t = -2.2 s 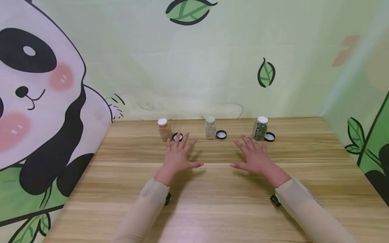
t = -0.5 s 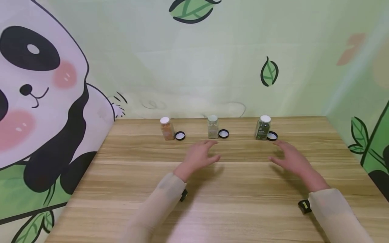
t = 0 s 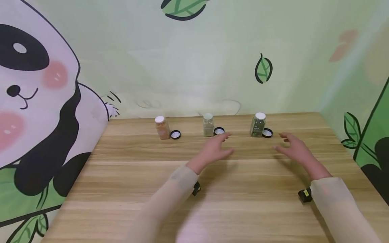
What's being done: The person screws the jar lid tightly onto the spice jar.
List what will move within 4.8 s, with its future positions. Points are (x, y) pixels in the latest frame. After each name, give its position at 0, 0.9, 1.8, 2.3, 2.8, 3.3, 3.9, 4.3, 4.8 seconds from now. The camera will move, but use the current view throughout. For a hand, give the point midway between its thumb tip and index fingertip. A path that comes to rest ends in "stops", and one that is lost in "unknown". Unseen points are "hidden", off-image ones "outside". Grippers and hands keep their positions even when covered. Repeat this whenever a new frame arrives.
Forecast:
black jar lid with white liner: (267, 133) (267, 133) (267, 133) (268, 132) (268, 132) (269, 132) (274, 127) (274, 119) (273, 117)
left hand: (228, 140) (249, 126) (250, 120) stops
right hand: (268, 139) (264, 131) (260, 131) (258, 133) (259, 133) (260, 132) (265, 127) (265, 121) (264, 119)

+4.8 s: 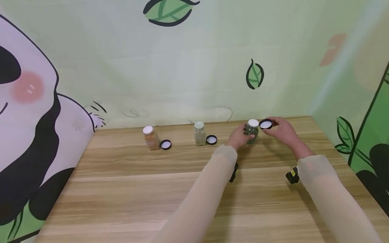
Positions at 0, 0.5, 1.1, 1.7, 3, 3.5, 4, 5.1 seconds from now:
black jar lid with white liner: (266, 124) (265, 122) (262, 119) (255, 120) (253, 123) stops
right hand: (257, 125) (256, 122) (252, 119) (247, 121) (245, 123) (246, 123) stops

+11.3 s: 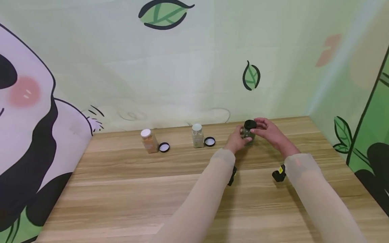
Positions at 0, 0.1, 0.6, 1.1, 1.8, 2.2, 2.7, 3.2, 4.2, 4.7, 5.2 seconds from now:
right hand: (246, 124) (246, 124) (245, 125) (245, 125) (244, 123) (244, 124) (243, 125) (243, 125) (246, 128) (253, 129) (253, 129)

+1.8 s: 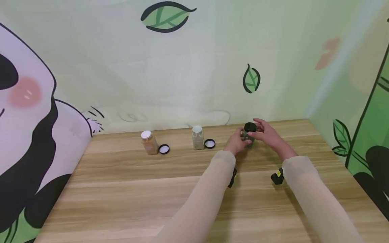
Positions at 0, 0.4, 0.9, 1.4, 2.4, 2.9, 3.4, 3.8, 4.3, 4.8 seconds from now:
right hand: (244, 125) (243, 126) (243, 127) (243, 127) (246, 130) (253, 131) (253, 131) (252, 135) (244, 145) (237, 153)

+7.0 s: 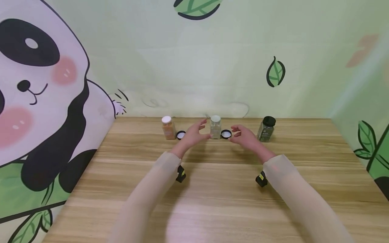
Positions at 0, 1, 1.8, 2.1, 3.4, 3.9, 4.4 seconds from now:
black jar lid with white liner: (226, 134) (226, 134) (226, 134) (226, 134) (228, 128) (227, 123) (225, 120)
right hand: (225, 132) (224, 131) (222, 133) (222, 133) (223, 128) (223, 124) (220, 121)

